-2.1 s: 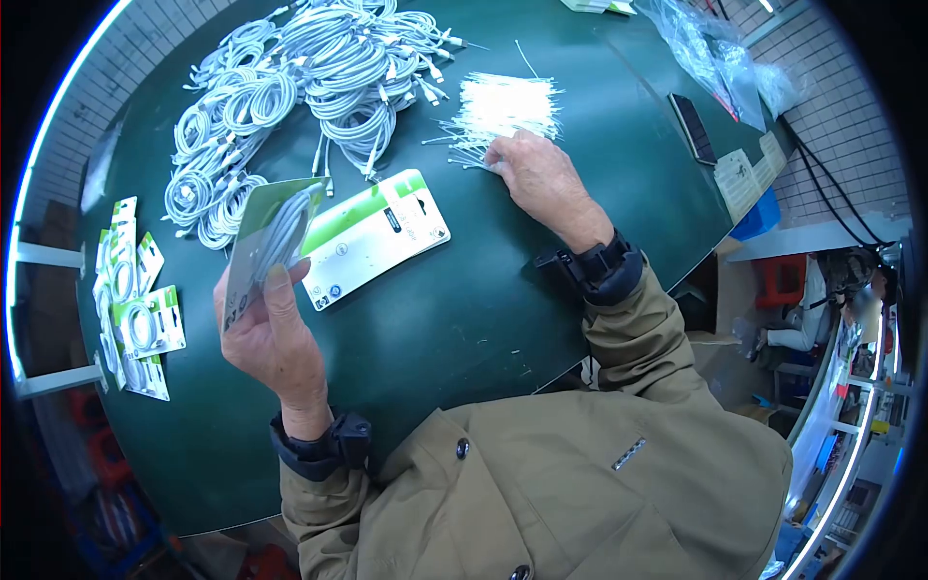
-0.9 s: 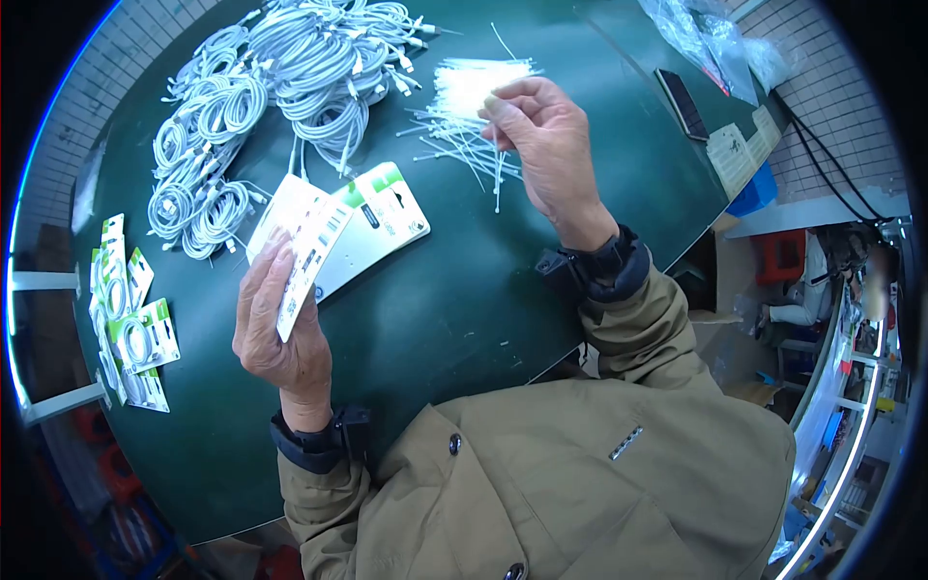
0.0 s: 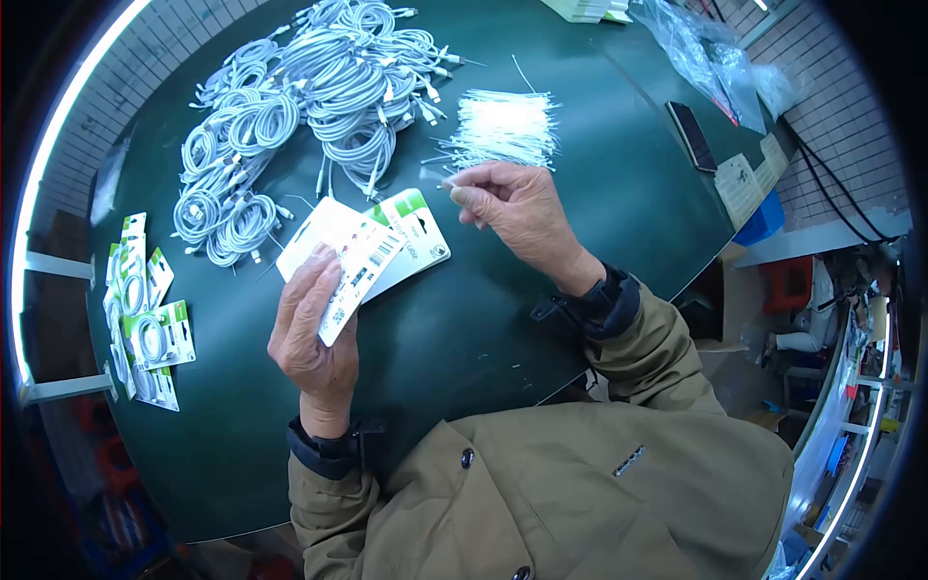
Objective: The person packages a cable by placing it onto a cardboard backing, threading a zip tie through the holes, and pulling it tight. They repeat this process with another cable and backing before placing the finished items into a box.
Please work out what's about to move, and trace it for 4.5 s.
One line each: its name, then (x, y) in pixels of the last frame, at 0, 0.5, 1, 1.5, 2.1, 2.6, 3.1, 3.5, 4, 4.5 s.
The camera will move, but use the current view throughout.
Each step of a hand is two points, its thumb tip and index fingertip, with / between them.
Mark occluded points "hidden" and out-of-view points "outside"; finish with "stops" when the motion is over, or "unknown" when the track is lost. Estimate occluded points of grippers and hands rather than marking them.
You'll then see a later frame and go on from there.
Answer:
green and white card with coiled cable: (342, 261) (343, 265) (344, 265) (356, 277) (351, 274) (354, 273) (346, 272) (363, 294) (402, 298) (369, 286)
white zip tie: (452, 184) (451, 194) (437, 189) (470, 277) (457, 279) (451, 266) (440, 299) (439, 271) (399, 272) (364, 274)
left hand: (350, 287)/(338, 260) (364, 290)/(347, 263) (368, 288)/(351, 266) (388, 296)/(363, 292) (382, 296)/(365, 293) (385, 296)/(369, 292) (380, 300)/(369, 293) (386, 322)/(388, 314) (366, 309)/(361, 292) (311, 263)/(323, 237)
right hand: (454, 197)/(448, 194) (451, 205)/(453, 208) (452, 199)/(450, 195) (426, 285)/(429, 270) (418, 294)/(415, 277) (412, 284)/(409, 269) (410, 308)/(404, 300) (414, 304)/(409, 293) (406, 226)/(384, 217) (390, 273)/(371, 279)

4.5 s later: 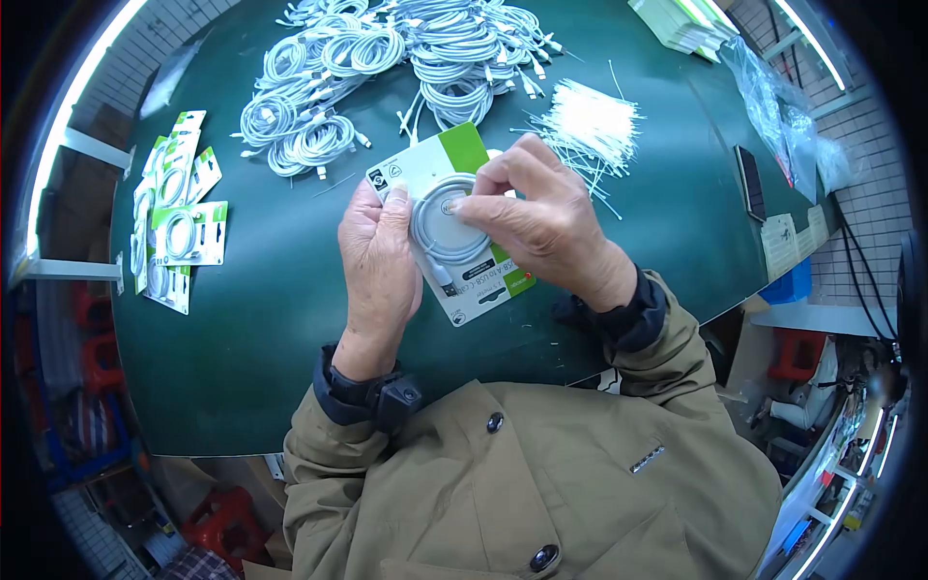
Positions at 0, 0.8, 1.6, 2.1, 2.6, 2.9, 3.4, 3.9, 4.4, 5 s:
green and white card with coiled cable: (451, 223) (445, 213) (440, 213) (441, 213) (441, 214) (442, 216) (470, 239) stops
white zip tie: (455, 207) (461, 218) (471, 260) (474, 260) (483, 255) (488, 250) (484, 193) (477, 183) (471, 217) (470, 223)
left hand: (399, 184)/(416, 164) (436, 202)/(419, 177) (426, 203)/(412, 166) (427, 203)/(413, 169) (430, 204)/(415, 173) (431, 207)/(417, 174) (461, 218)/(449, 182) (463, 218)/(451, 186) (460, 217)/(443, 182) (459, 217)/(442, 181)
right hand: (479, 215)/(465, 212) (472, 231)/(477, 224) (463, 239)/(456, 234) (457, 250)/(461, 240) (456, 252)/(468, 240) (459, 245)/(471, 240) (475, 202)/(490, 195) (486, 200)/(470, 185) (490, 224)/(471, 215) (485, 218)/(471, 209)

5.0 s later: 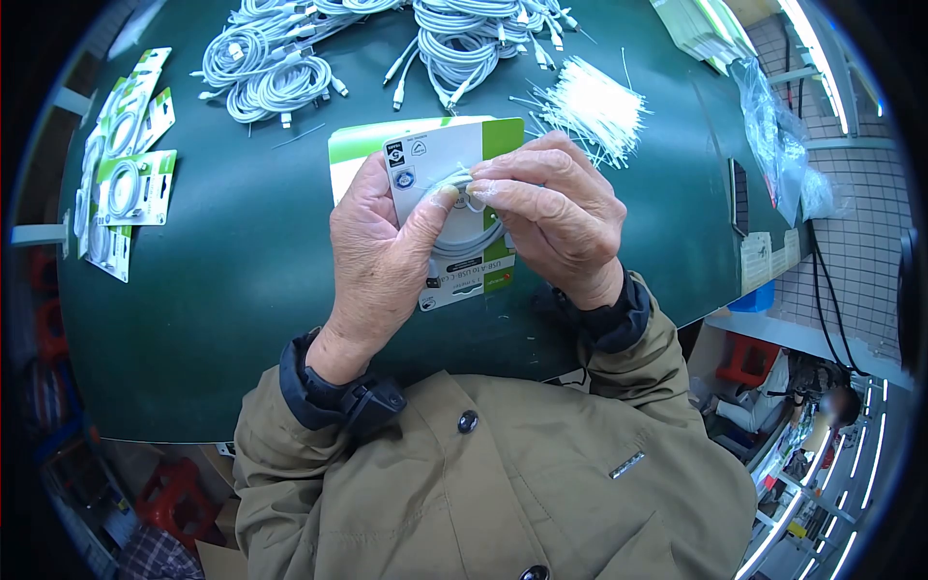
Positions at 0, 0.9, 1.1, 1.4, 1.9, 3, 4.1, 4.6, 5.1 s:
green and white card with coiled cable: (457, 215) (464, 230) (470, 233) (483, 232) (494, 242) (468, 258) (434, 211) (449, 197) (439, 199)
white zip tie: (470, 200) (490, 201) (488, 203) (490, 214) (505, 236) (468, 220) hidden hidden hidden
left hand: (454, 191)/(436, 144) (465, 206)/(454, 153) (468, 206)/(458, 159) (475, 216)/(464, 157) (486, 233)/(474, 174) (481, 222)/(457, 178) (421, 183)/(401, 140) (443, 190)/(414, 146) (421, 178)/(402, 135)
right hand: (485, 195)/(477, 184) (491, 189)/(487, 177) (495, 196)/(488, 182) (543, 124)/(534, 111) (510, 183)/(494, 184) (484, 147)/(500, 147) (462, 183)/(448, 160) (472, 163)/(496, 106) (463, 180)/(476, 99)

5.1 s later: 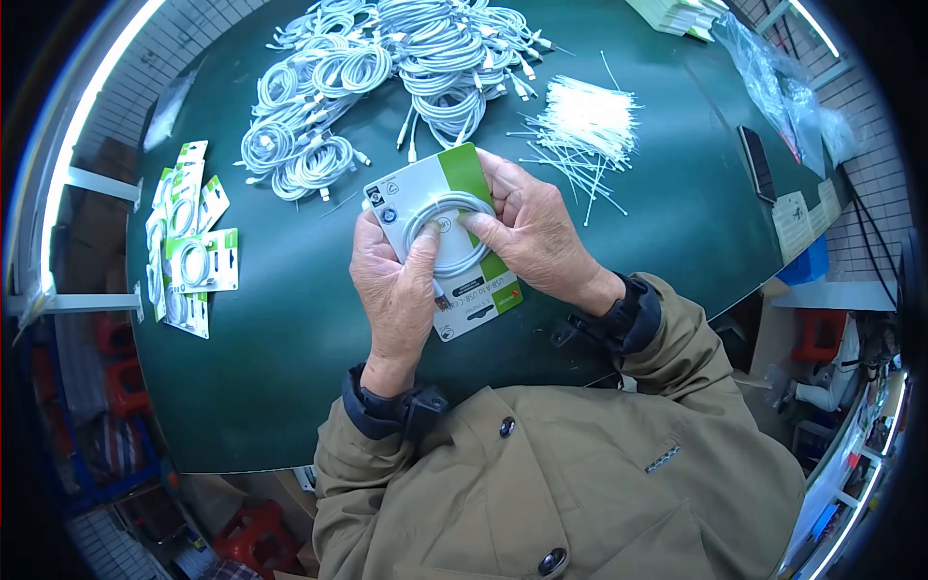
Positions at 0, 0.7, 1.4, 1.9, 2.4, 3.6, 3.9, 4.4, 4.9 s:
green and white card with coiled cable: (448, 239) (452, 245) (445, 247) (405, 266) (201, 261) stops
coiled white cable: (312, 167) (312, 167) (312, 167) (312, 167) (312, 167) (277, 158) (430, 239) (445, 243) (441, 206)
left hand: (430, 226)/(409, 195) (447, 227)/(422, 207) (424, 242)/(415, 223) (371, 265)/(353, 243) (213, 281)/(204, 272) (258, 176)/(264, 159) (422, 244)/(419, 249) (416, 223)/(381, 177) (378, 217)/(410, 193)
right hand: (463, 221)/(460, 151) (481, 215)/(478, 186) (465, 224)/(458, 206) (461, 237)/(449, 207) (461, 237)/(450, 228) (458, 245)/(449, 240) (489, 193)/(446, 214) (484, 207)/(454, 229) (487, 190)/(444, 205)

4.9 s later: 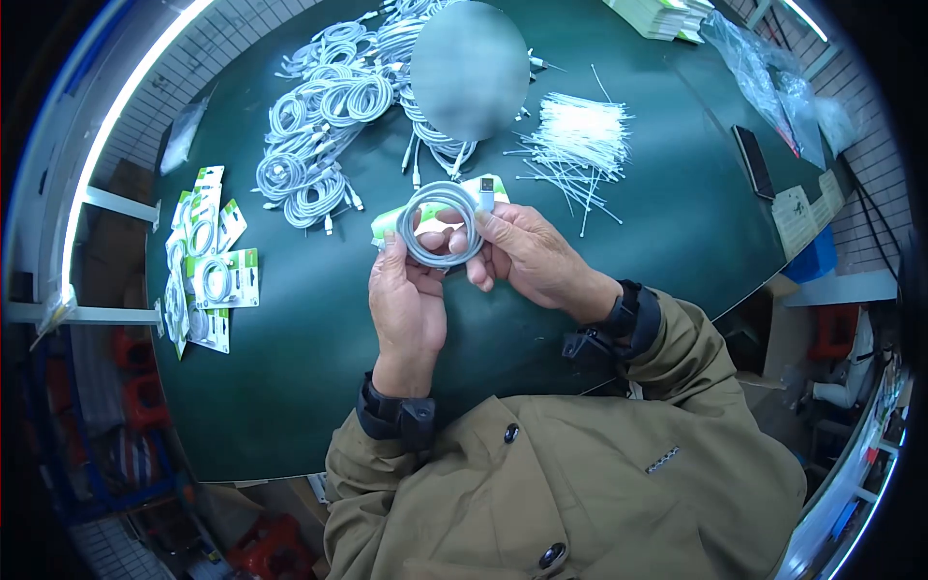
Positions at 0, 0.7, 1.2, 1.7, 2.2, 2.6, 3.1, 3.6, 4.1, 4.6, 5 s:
coiled white cable: (442, 225) (442, 259) (449, 273) (444, 270) (447, 278) (447, 294) (446, 303) (440, 291) (445, 232) (449, 226) (439, 223)
left hand: (384, 236)/(414, 214) (437, 246)/(419, 209) (446, 252)/(439, 222) (441, 246)/(442, 235) (404, 244)/(436, 235) (410, 250)/(444, 262) (438, 294)/(434, 269) (439, 275)/(413, 240) (509, 269)/(464, 202) (475, 260)/(470, 234) (458, 253)/(456, 245)
right hand: (480, 208)/(444, 224) (463, 232)/(436, 215) (467, 233)/(457, 258) (459, 253)/(455, 264) (461, 251)/(453, 278) (460, 275)/(469, 300) (459, 294)/(470, 317) (453, 283)/(459, 307) (467, 227)/(455, 248) (486, 208)/(461, 185) (485, 243)/(462, 184)

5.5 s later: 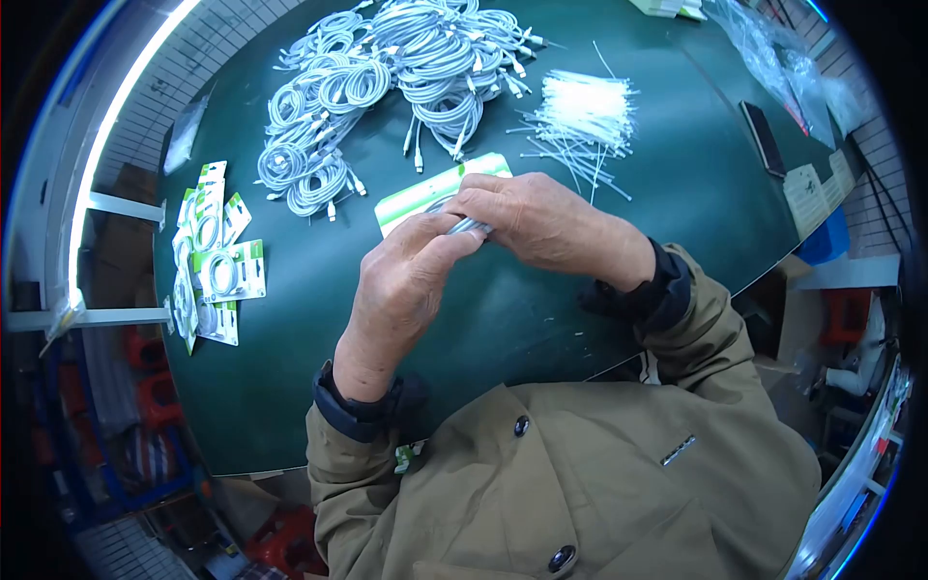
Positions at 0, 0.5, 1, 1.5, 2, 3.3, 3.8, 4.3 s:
coiled white cable: (460, 222) (473, 223) (465, 219) (495, 162) (506, 155) (495, 160) (446, 199) (426, 265)
green and white backing card: (435, 194) (435, 194) (435, 194) (435, 194) (470, 208) (480, 252) (435, 246) (428, 303)
left hand: (460, 251)/(473, 236) (468, 269)/(486, 253) (455, 265)/(465, 256) (452, 224)/(442, 189) (458, 254)/(437, 179) (434, 293)/(448, 265) (449, 264)/(440, 247) (425, 301)/(448, 287)
right hand: (479, 230)/(450, 211) (501, 249)/(488, 221) (501, 245)/(491, 226) (521, 193)/(520, 171) (527, 181)/(527, 164) (534, 191)/(533, 177) (474, 225)/(466, 213) (472, 299)/(450, 289)

